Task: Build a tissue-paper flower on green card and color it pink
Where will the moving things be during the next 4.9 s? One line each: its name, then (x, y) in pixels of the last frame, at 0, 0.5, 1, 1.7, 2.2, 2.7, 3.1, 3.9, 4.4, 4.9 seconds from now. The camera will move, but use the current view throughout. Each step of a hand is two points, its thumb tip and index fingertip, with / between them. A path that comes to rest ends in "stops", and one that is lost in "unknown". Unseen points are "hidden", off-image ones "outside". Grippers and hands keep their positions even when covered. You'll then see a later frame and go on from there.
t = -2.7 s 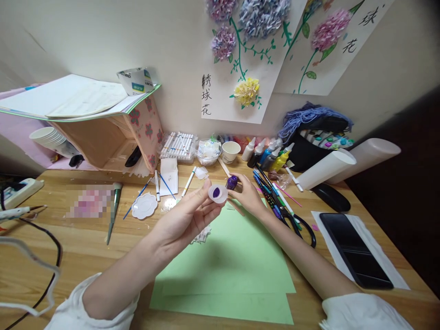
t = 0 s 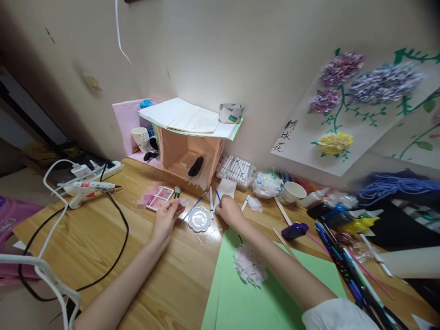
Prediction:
translucent bottle cap with purple paint: (184, 202) (181, 202) (179, 202) (188, 206) (188, 209) (192, 210) (193, 212) (199, 219) (199, 219) (193, 213)
blue paintbrush: (219, 199) (231, 200) (237, 208) (245, 201) (231, 209) (237, 207) (242, 206) (235, 218) (236, 217) (242, 215)
left hand: (181, 200)/(182, 201) (177, 196)/(180, 200) (175, 199)/(177, 198) (184, 202)/(186, 204) (189, 207)/(189, 208) (191, 206)/(191, 209) (194, 208)/(193, 211) (199, 214)/(199, 216) (199, 216)/(200, 215) (192, 209)/(192, 212)
right hand: (221, 205)/(220, 204) (233, 210)/(229, 207) (239, 212)/(233, 217) (246, 199)/(232, 202) (235, 214)/(226, 212) (246, 207)/(233, 212) (240, 211)/(238, 210) (231, 227)/(223, 224) (234, 227)/(225, 223) (237, 221)/(229, 219)

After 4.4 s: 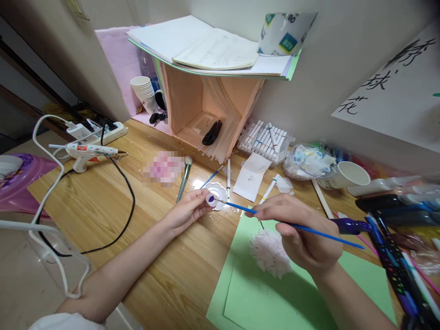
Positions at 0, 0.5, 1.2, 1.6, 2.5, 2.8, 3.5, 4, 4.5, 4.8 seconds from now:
translucent bottle cap with purple paint: (211, 199) (204, 190) (210, 197) (210, 197) (210, 197) (211, 196) (211, 196) (212, 195) (206, 190) (203, 187)
blue paintbrush: (289, 224) (299, 220) (277, 223) (278, 224) (275, 237) (271, 240) (279, 233) (288, 227) (320, 194) (287, 205)
left hand: (212, 195)/(213, 194) (203, 185)/(204, 189) (210, 191)/(212, 195) (210, 192)/(212, 195) (209, 191)/(211, 195) (210, 191)/(211, 196) (209, 190)/(211, 196) (210, 189)/(210, 196) (203, 185)/(205, 190) (199, 185)/(202, 186)
right hand: (274, 232)/(256, 221) (276, 219)/(266, 217) (258, 222)/(248, 220) (261, 221)/(250, 220) (256, 227)/(243, 227) (252, 229)/(240, 229) (261, 228)/(245, 227) (263, 223)/(250, 222) (306, 187)/(287, 185) (279, 206)/(268, 198)

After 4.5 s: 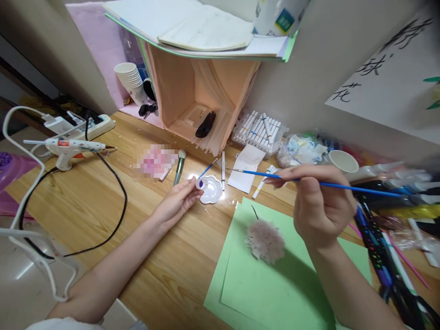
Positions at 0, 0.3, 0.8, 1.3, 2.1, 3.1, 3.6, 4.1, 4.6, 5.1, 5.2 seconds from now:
translucent bottle cap with purple paint: (200, 184) (197, 182) (210, 194) (215, 195) (213, 194) (212, 195) (212, 195) (217, 199) (218, 200) (225, 208) (225, 210)
blue paintbrush: (315, 182) (281, 195) (254, 192) (248, 179) stops
left hand: (197, 179)/(199, 184) (194, 179)/(196, 181) (209, 189)/(210, 191) (210, 189)/(214, 191) (210, 191)/(213, 190) (210, 191)/(210, 191) (210, 191)/(211, 192) (214, 195)/(210, 196) (213, 195)/(210, 199) (216, 210)/(217, 206) (216, 210)/(216, 209)
right hand: (301, 176)/(282, 175) (273, 197)/(263, 189) (263, 208)/(256, 196) (228, 197)/(219, 197) (224, 201)/(213, 195) (222, 202)/(210, 196) (228, 202)/(214, 197) (230, 197)/(224, 197) (225, 204)/(221, 200) (229, 216)/(226, 205) (229, 218)/(228, 207)

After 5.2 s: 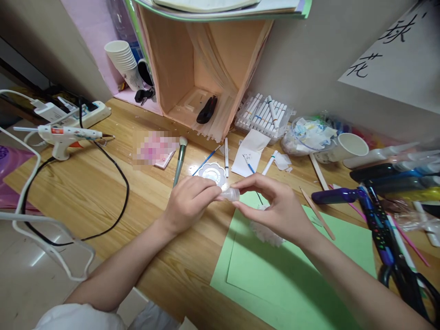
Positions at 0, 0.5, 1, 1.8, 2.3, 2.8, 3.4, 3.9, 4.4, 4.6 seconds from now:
translucent bottle cap with purple paint: (230, 194) (229, 202) (216, 190) (217, 194) (222, 187) (223, 184) (243, 193) (245, 203) (262, 200) (265, 195)
blue paintbrush: (252, 173) (252, 173) (252, 173) (252, 173) (257, 179) (252, 170) (243, 169) stops
left hand: (220, 194)/(221, 194) (217, 198)/(216, 206) (217, 187)/(202, 204) (220, 193)/(207, 209) (219, 185)/(215, 200) (219, 186)/(220, 196) (235, 203)/(235, 204) (239, 207)/(244, 204) (260, 203)/(259, 205) (266, 197)/(261, 198)
right hand: (235, 202)/(234, 191) (234, 210)/(235, 201) (246, 203)/(248, 185) (270, 186)/(267, 187) (262, 184)/(265, 189) (257, 172)/(258, 174) (242, 197)/(240, 187) (244, 213)/(241, 196) (329, 217)/(330, 217) (328, 216)/(329, 219)

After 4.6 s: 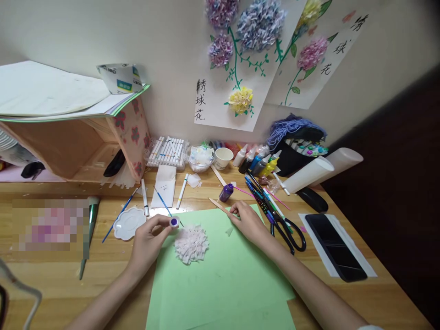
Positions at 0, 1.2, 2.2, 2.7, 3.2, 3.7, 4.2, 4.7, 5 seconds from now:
translucent bottle cap with purple paint: (175, 222) (187, 219) (188, 220) (187, 218) (188, 219) stops
pointed wooden craft stick: (223, 209) (230, 202) (207, 213) (205, 213) (207, 210) (205, 213) (206, 214) (215, 209) (215, 201)
left hand: (174, 225)/(173, 226) (184, 220)/(185, 220) (185, 221)/(187, 220) (186, 220)/(187, 220) (187, 221)/(188, 220) (187, 222)/(190, 220) stops
right hand: (231, 213)/(232, 215) (236, 196)/(233, 198) (207, 214)/(202, 212) (204, 213)/(200, 213) (208, 210)/(203, 211) (204, 213)/(199, 214) (205, 215)/(199, 216) (216, 209)/(210, 208) (219, 195)/(215, 198)

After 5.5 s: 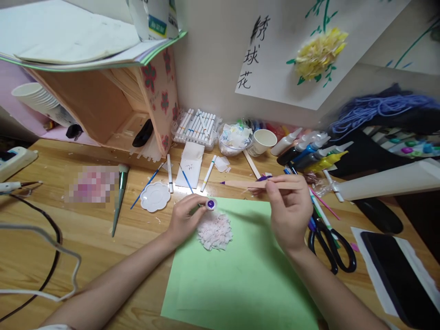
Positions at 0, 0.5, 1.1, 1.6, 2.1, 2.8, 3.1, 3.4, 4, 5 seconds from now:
translucent bottle cap with purple paint: (211, 204) (210, 177) (214, 169) (216, 169) (230, 188) (243, 198) (245, 202) (259, 178) (254, 190) (260, 175)
pointed wooden craft stick: (260, 184) (233, 173) (226, 173) (226, 173) (233, 176) (241, 181) (244, 183) hidden hidden (243, 187)
left hand: (207, 206)/(211, 206) (208, 182)/(212, 181) (212, 176)/(219, 171) (212, 173)/(217, 171) (228, 184)/(233, 184) (243, 198)/(242, 201) (246, 202)/(244, 209) (258, 210)/(253, 194) (246, 196)/(252, 192) (255, 173)/(257, 173)
right hand: (268, 183)/(268, 185) (238, 184)/(231, 174) (236, 188)/(225, 177) (235, 186)/(227, 175) (245, 197)/(236, 186) (241, 205)/(243, 193) (245, 209)/(247, 199) (261, 177)/(259, 182) (248, 203)/(252, 181) (257, 190)/(256, 179)

